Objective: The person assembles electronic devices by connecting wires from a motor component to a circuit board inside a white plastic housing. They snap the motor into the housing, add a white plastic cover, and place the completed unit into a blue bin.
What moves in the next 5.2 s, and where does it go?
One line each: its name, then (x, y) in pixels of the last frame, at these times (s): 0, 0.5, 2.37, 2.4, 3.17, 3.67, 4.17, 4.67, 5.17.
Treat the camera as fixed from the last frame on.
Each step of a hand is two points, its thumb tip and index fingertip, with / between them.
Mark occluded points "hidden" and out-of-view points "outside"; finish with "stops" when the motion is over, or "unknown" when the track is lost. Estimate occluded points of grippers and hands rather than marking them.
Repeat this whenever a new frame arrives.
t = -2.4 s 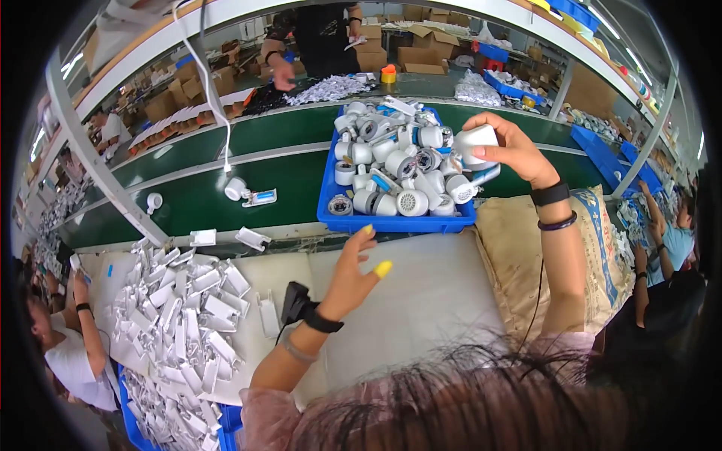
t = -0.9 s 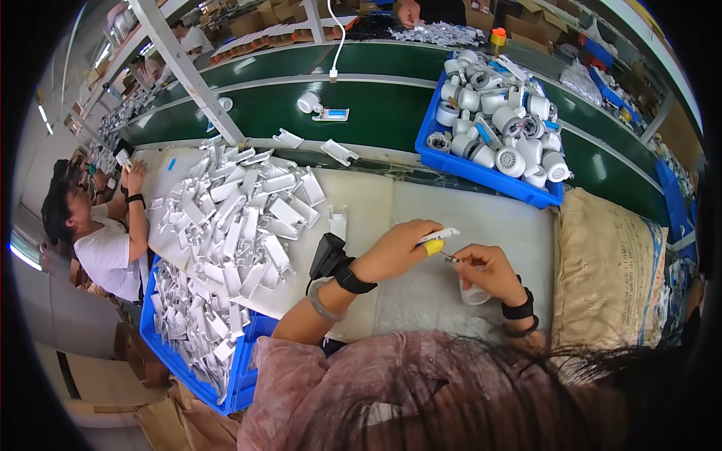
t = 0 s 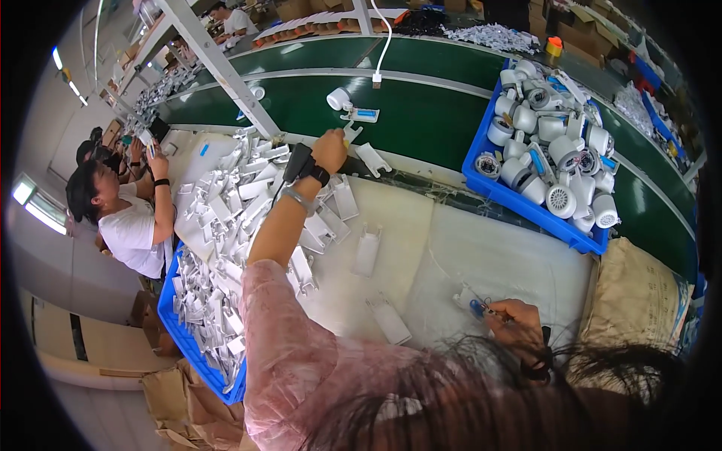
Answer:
white fan motor with wired handle housing: (478, 308) (481, 306) (491, 320) (499, 324) (503, 329) (503, 329) (495, 322) (473, 300) (472, 307)
white plastic cover: (352, 134) (380, 130) (580, 346) (577, 352) hidden hidden hidden hidden hidden
white plastic cover: (373, 160) (373, 160) (527, 294) (525, 300) (645, 405) hidden hidden hidden hidden
left hand: (345, 149)/(340, 142) (364, 132)/(369, 128) (508, 301)/(543, 279) (508, 306)/(543, 286) (477, 304)/(504, 286) (454, 291)/(474, 275) (463, 282)/(481, 263) (456, 309)/(470, 276) (474, 300)/(486, 287)
right hand: (489, 316)/(490, 308) (490, 321)/(492, 311) (496, 329)/(520, 306) (506, 337)/(531, 313) unknown

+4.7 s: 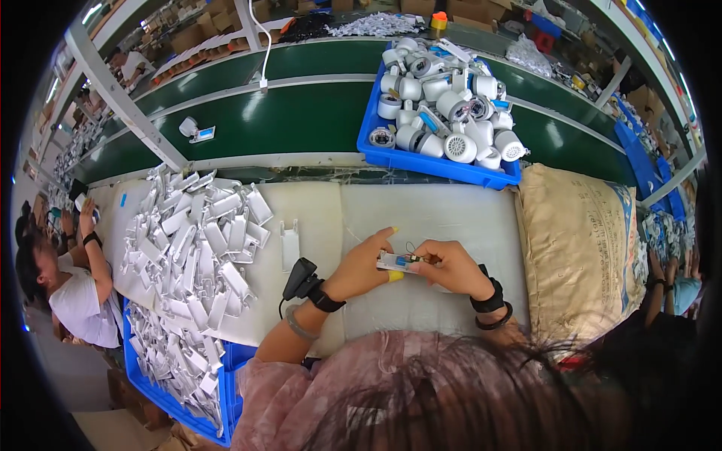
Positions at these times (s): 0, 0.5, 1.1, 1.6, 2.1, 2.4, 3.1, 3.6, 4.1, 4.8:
white fan motor with wired handle housing: (406, 263) (406, 266) (403, 256) (405, 252) (406, 251) (404, 250) (403, 248) (405, 250) (416, 239) (414, 229)
left hand: (393, 275)/(395, 241) (405, 259)/(412, 246) (394, 250)/(404, 239) (402, 267)/(409, 246) (401, 271)/(409, 247) (401, 272)/(409, 246) (403, 261)/(408, 244) (391, 251)/(409, 246) (375, 258)/(376, 249) (392, 228)/(391, 223)
right hand: (414, 271)/(415, 263) (422, 277)/(416, 269) (423, 254)/(424, 245) (419, 263)/(417, 257) (417, 263)/(416, 255) (416, 263)/(416, 254) (413, 262)/(413, 255) (411, 275)/(409, 229) (416, 263)/(437, 222) (403, 270)/(415, 218)

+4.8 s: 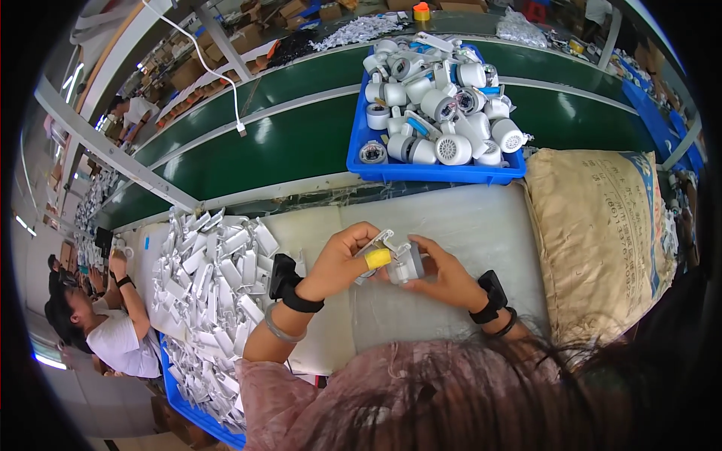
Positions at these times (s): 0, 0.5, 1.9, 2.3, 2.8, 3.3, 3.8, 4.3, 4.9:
white fan motor with wired handle housing: (394, 258) (312, 168) (201, 199) stops
white fan motor with wired handle housing: (509, 135) (509, 135) (479, 185) (469, 226) (447, 236) (453, 249) (401, 273) (401, 266) (410, 266)
left hand: (385, 251)/(385, 245) (296, 156)/(294, 156) (412, 219)/(385, 174) (391, 249)/(394, 239) (395, 262)/(392, 244) (382, 254)/(391, 239) (383, 259)/(394, 241) (393, 266)/(400, 248) (402, 282)/(411, 263)
right hand: (408, 287)/(414, 233) (413, 280)/(409, 255) (503, 155)/(449, 165) (499, 200)/(453, 210) (474, 205)/(439, 217) (473, 219)/(452, 224) (413, 286)/(407, 277) (428, 263)/(431, 258) (417, 277)/(415, 271)

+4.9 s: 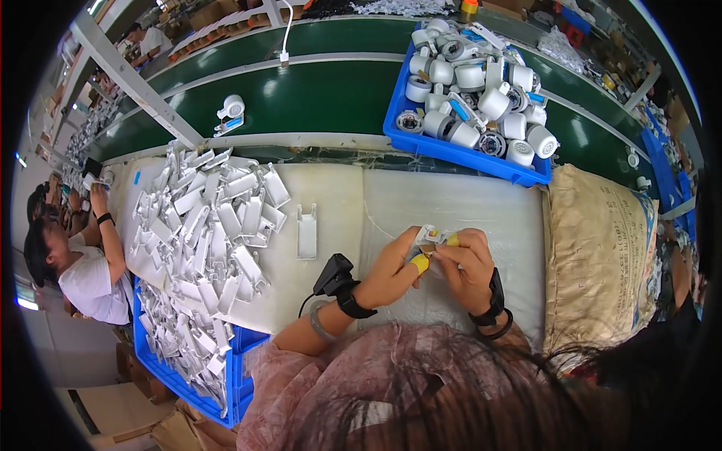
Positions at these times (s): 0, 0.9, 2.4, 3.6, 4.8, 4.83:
white fan motor with wired handle housing: (429, 244) (431, 246) (428, 248) (433, 236) (466, 260) (466, 258)
left hand: (423, 258)/(436, 240) (428, 262)/(433, 242) (422, 253)/(431, 243) (405, 239)/(406, 228) (422, 269)/(429, 254) (420, 268)/(427, 253)
right hand: (437, 256)/(440, 249) (439, 256)/(441, 250) (435, 254)/(436, 250) (441, 252)/(473, 212) (463, 268)/(512, 239) (459, 264)/(506, 234)

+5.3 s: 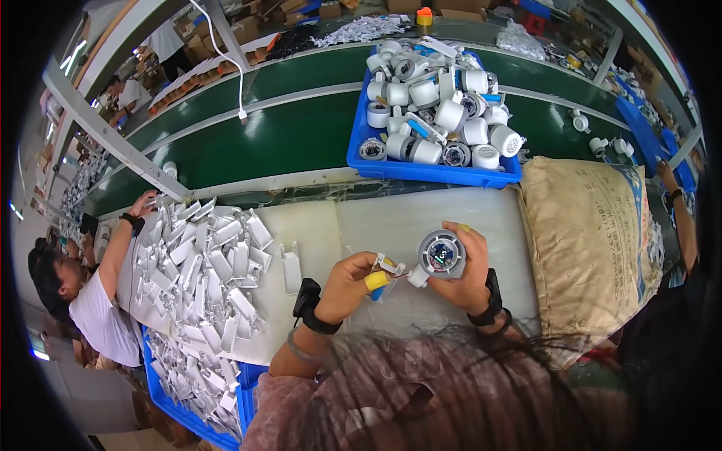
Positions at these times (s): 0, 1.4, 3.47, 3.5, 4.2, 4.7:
white fan motor with wired handle housing: (430, 259) (202, 164) stops
white fan motor with wired handle housing: (449, 116) (449, 116) (418, 288) (418, 286) (400, 268) (397, 268)
left hand: (386, 277)/(390, 267) (367, 132)/(353, 106) (407, 286)/(415, 263) (410, 288)/(418, 265) (391, 274)/(394, 259) (389, 266)/(398, 250)
right hand: (428, 269)/(455, 228) (412, 268)/(414, 237) (430, 283)/(433, 287) (429, 284)/(432, 289) (420, 274)/(430, 268) (417, 271)/(418, 266)

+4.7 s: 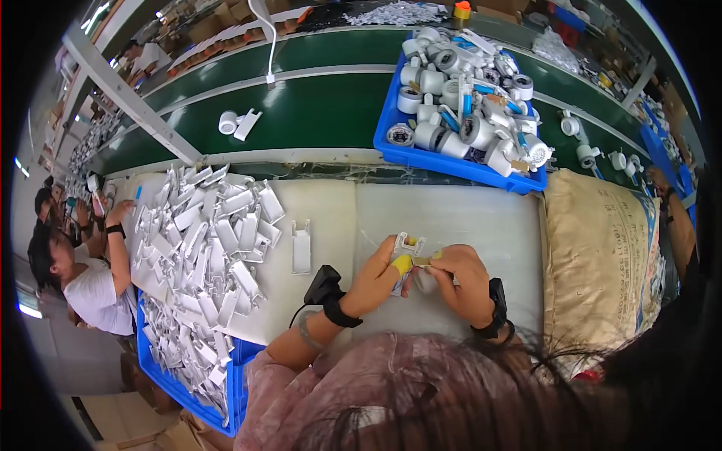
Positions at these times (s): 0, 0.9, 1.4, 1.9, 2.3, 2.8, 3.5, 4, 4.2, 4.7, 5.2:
white fan motor with wired handle housing: (413, 264) (418, 267) (422, 267) (414, 264) (429, 244) (429, 249) (431, 261) (429, 252) (427, 251) (425, 248) (422, 248)
left hand: (403, 260)/(414, 244) (409, 281)/(421, 261) (415, 276)/(423, 258) (402, 260)/(414, 253) (394, 254)/(400, 246) (394, 256)/(398, 248) (392, 264)/(398, 255) (390, 253)/(397, 245) (393, 252)/(399, 247) (393, 249)/(398, 244) (389, 253)/(395, 253)
right hand: (431, 269)/(434, 264) (430, 274)/(429, 268) (428, 274)/(431, 267) (426, 271)/(430, 248) (427, 266)/(449, 216) (435, 265)/(456, 218) (440, 266)/(460, 235) (438, 262)/(456, 225) (438, 262)/(453, 222) stops

